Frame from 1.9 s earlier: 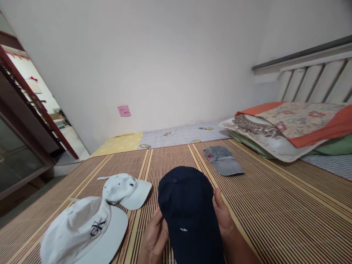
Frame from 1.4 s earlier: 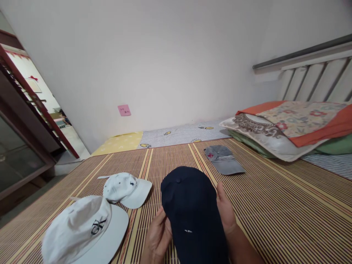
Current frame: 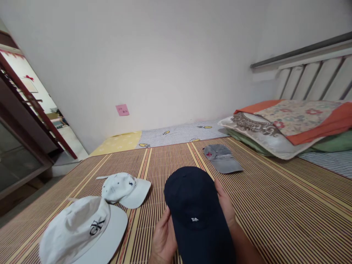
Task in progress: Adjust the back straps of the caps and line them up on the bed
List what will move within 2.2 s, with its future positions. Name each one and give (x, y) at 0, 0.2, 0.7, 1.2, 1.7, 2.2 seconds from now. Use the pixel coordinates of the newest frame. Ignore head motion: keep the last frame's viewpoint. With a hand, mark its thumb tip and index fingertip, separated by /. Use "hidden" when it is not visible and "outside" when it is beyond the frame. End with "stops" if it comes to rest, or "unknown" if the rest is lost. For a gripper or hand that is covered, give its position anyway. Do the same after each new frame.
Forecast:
navy blue baseball cap: (196, 213) (197, 212) (215, 205) (199, 195) (174, 179) (168, 175)
left hand: (171, 207)/(178, 202) (170, 205)/(177, 201) (200, 233)/(203, 221) (189, 222)/(190, 207) (172, 207)/(169, 196) (169, 203)/(166, 194)
right hand: (211, 177)/(195, 180) (212, 177)/(196, 179) (235, 173)/(214, 172) (229, 172)/(209, 169) (196, 202)/(188, 193) (188, 197)/(184, 193)

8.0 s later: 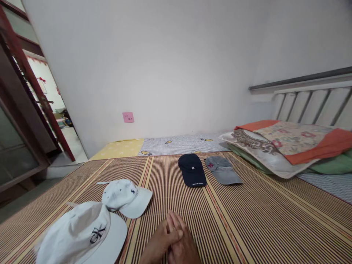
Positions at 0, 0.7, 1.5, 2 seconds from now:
pale blue-white cap with small dark logo: (126, 197) (126, 197) (125, 196) (144, 196)
left hand: (181, 229)/(181, 223) (147, 210)/(150, 208) (141, 210)/(140, 202) (155, 215)/(153, 210)
right hand: (174, 236)/(167, 214) (182, 233)/(175, 226) (183, 238)/(176, 233) (181, 236)/(176, 233)

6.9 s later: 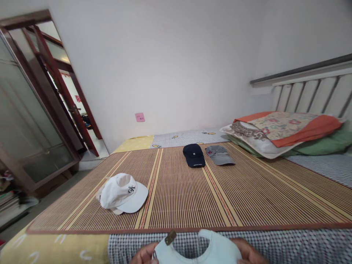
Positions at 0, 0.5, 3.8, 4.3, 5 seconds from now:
pale blue-white cap with small dark logo: hidden (190, 242) (186, 197) stops

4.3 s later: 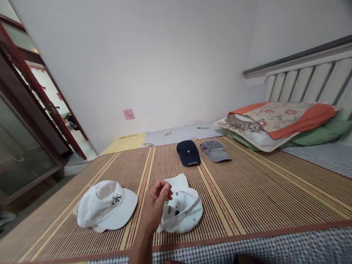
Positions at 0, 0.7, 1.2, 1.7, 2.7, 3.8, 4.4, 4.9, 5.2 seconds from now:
pale blue-white cap with small dark logo: (182, 205) (182, 205) (182, 205) (177, 189) (177, 193) (178, 192) (179, 194) stops
left hand: (169, 183)/(170, 190) (162, 159)/(164, 162) (163, 184)/(163, 189) (172, 206)/(175, 206) (167, 190)/(167, 195) (168, 193)/(170, 196) (169, 193)/(170, 197) (171, 194)/(169, 200) (170, 193)/(171, 198)

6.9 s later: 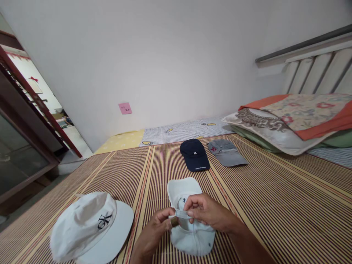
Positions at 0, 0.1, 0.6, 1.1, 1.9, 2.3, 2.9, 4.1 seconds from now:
right hand: (188, 215)/(186, 215) (188, 215)/(186, 215) (186, 218)/(186, 218) (184, 216)/(189, 224) (188, 220)/(192, 228) (187, 221)/(192, 229) (188, 222)/(190, 225) (195, 227)/(193, 226)

